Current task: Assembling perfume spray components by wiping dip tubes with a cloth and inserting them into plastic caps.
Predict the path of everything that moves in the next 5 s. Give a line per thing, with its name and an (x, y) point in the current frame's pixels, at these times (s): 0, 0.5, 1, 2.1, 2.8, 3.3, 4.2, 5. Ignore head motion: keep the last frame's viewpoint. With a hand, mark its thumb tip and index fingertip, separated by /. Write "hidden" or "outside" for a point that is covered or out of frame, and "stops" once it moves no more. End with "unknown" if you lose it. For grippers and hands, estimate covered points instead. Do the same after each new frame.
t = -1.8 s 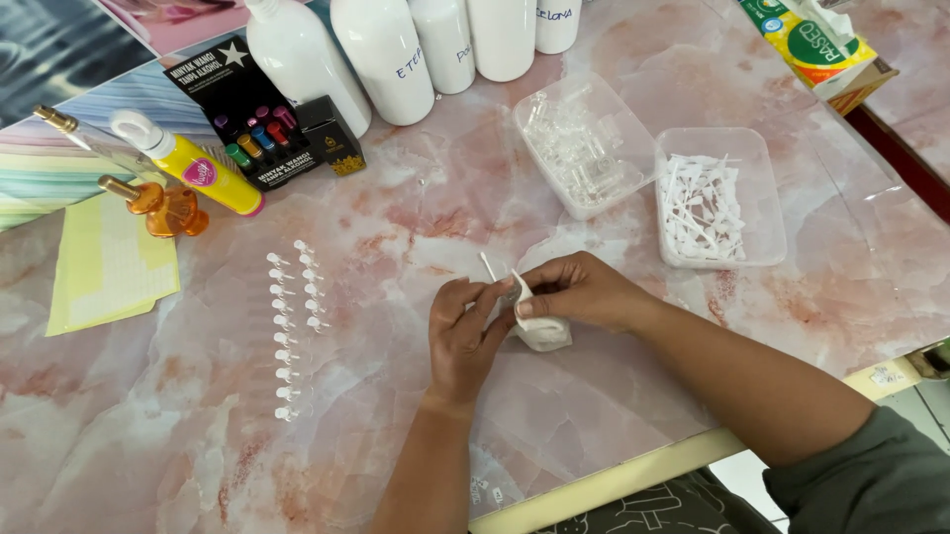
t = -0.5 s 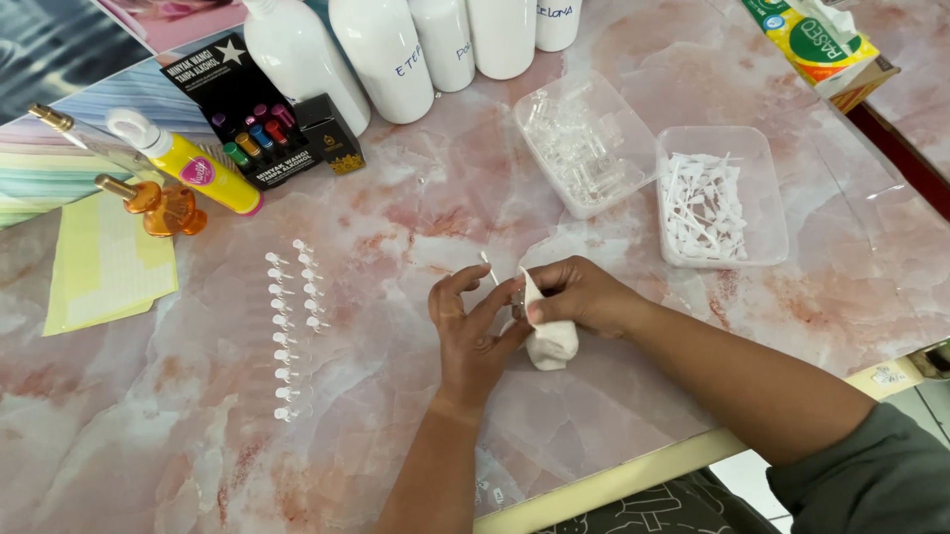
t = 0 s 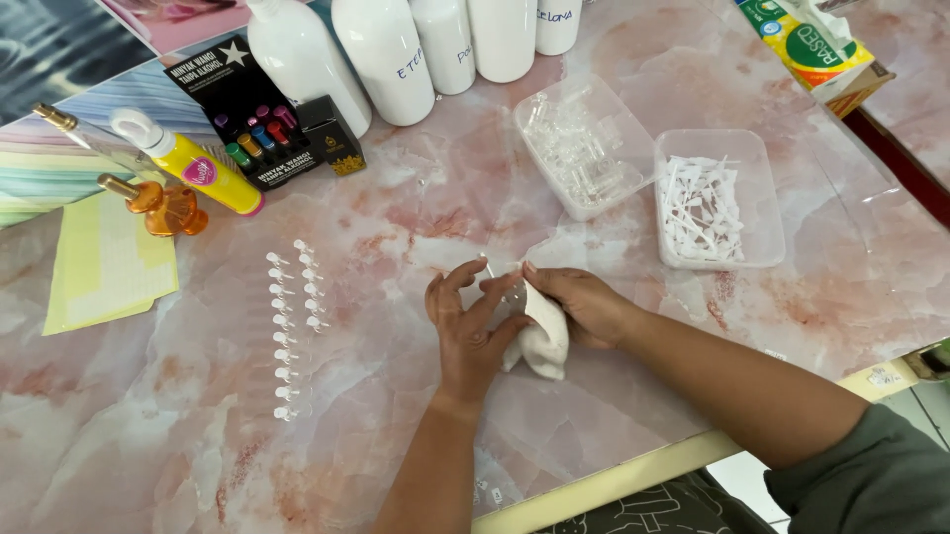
off-white wiping cloth: (540, 335) (522, 332) (530, 309) (527, 305) (532, 311) (569, 264) (542, 312) (553, 293)
small clear glass vial: (514, 298) (509, 294) (509, 289) (511, 292) (509, 298) (486, 279) (504, 301) (502, 311)
left hand: (537, 312)/(514, 274) (524, 308)/(502, 260) (513, 304)/(499, 257) (520, 302)/(446, 255) (522, 306)/(506, 277) (500, 292)/(480, 267) (518, 310)/(477, 257) (525, 312)/(508, 282)
right hand: (512, 260)/(498, 294) (517, 279)/(513, 278) (518, 279)/(514, 265) (525, 260)/(518, 270) (528, 291)/(518, 268) (576, 229)/(582, 199) (520, 289)/(513, 280) (530, 246)/(512, 250)

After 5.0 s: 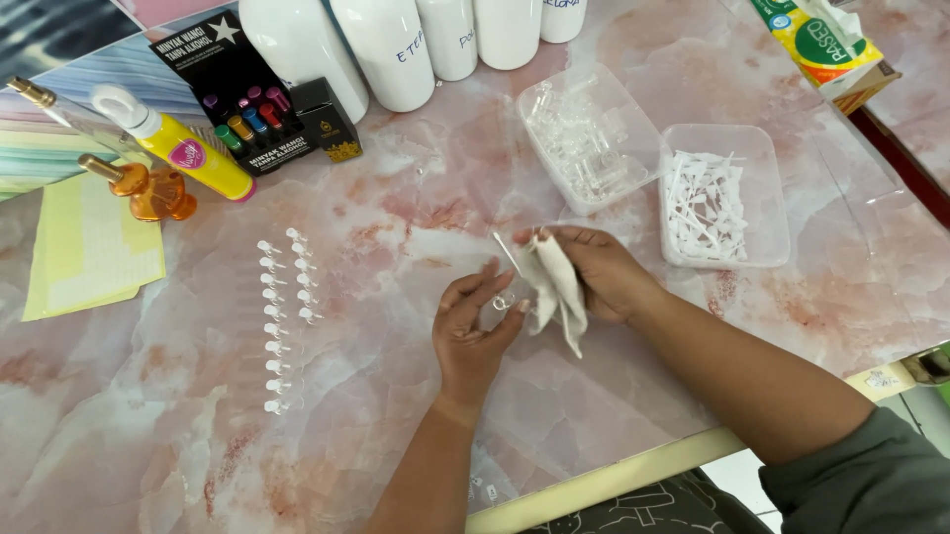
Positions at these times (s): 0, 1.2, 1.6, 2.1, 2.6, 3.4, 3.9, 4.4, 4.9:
off-white wiping cloth: (555, 286) (590, 272) (637, 266) (627, 262) stops
small clear glass vial: (500, 303) (467, 283) (481, 277) hidden hidden hidden hidden hidden (488, 291)
left hand: (524, 305)/(508, 273) (487, 285)/(467, 261) (490, 294)/(450, 242) (490, 292)/(448, 236) (494, 286)/(464, 244) (743, 163)/(706, 165) (797, 213)/(741, 168) (512, 273)/(478, 238) (511, 295)/(482, 282)
right hand: (531, 237)/(513, 240) (559, 243)/(556, 225) (530, 268)/(519, 252) (508, 276)/(490, 240) (516, 266)/(501, 236) (701, 219)/(691, 215) (749, 205)/(743, 208) (515, 244)/(512, 229) (520, 263)/(518, 248)

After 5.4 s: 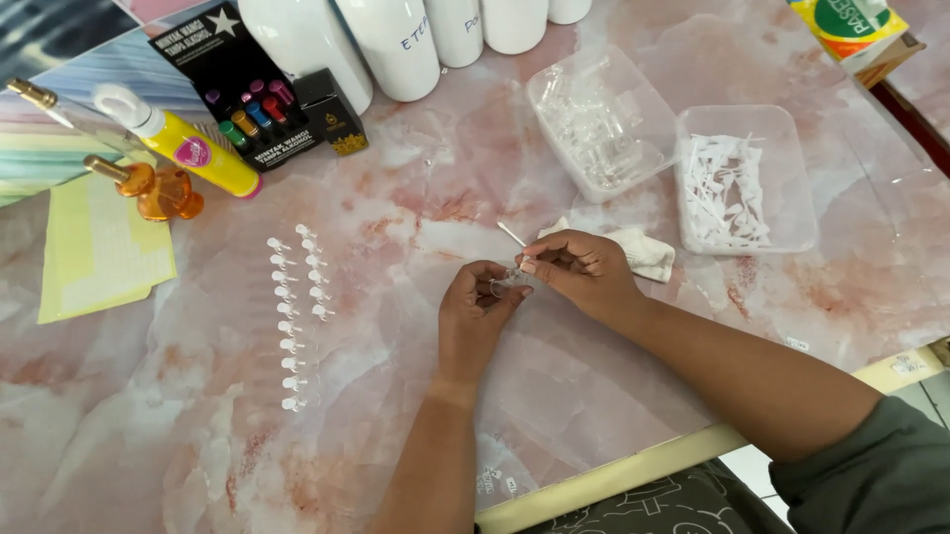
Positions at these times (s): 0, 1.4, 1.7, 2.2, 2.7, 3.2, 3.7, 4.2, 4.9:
small clear glass vial: (506, 282) (520, 284) (519, 284) (515, 274) (529, 276) (521, 276) (521, 275) (527, 276) (518, 274)
right hand: (528, 266)/(526, 252) (547, 280)/(544, 266) (543, 278)/(543, 265) (530, 283)/(526, 250) (538, 272)/(531, 250) (537, 268)/(526, 249) (540, 271)/(528, 237) (540, 279)/(539, 267) (526, 273)/(532, 247)

